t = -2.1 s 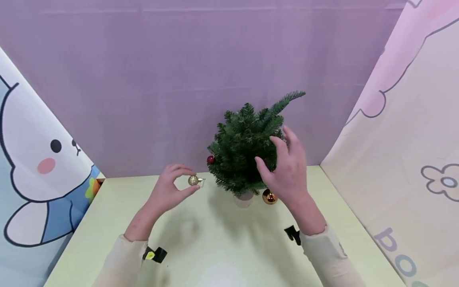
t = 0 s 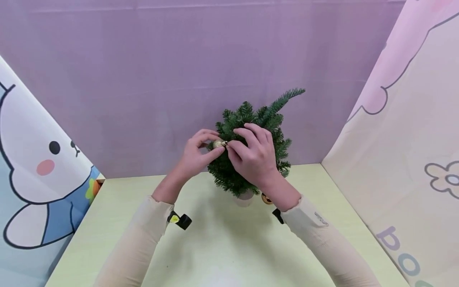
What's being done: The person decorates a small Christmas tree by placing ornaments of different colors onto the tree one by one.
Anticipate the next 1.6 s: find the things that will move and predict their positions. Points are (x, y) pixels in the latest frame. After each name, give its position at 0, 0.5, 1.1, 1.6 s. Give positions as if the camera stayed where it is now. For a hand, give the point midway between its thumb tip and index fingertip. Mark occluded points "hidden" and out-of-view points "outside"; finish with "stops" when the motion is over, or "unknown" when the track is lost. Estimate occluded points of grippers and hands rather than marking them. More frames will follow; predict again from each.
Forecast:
small glittery gold ball ornament: (218, 144) (233, 167) (234, 156) (234, 151)
left hand: (221, 146) (229, 151) (230, 146) (231, 139)
right hand: (229, 144) (230, 146) (232, 140) (239, 135)

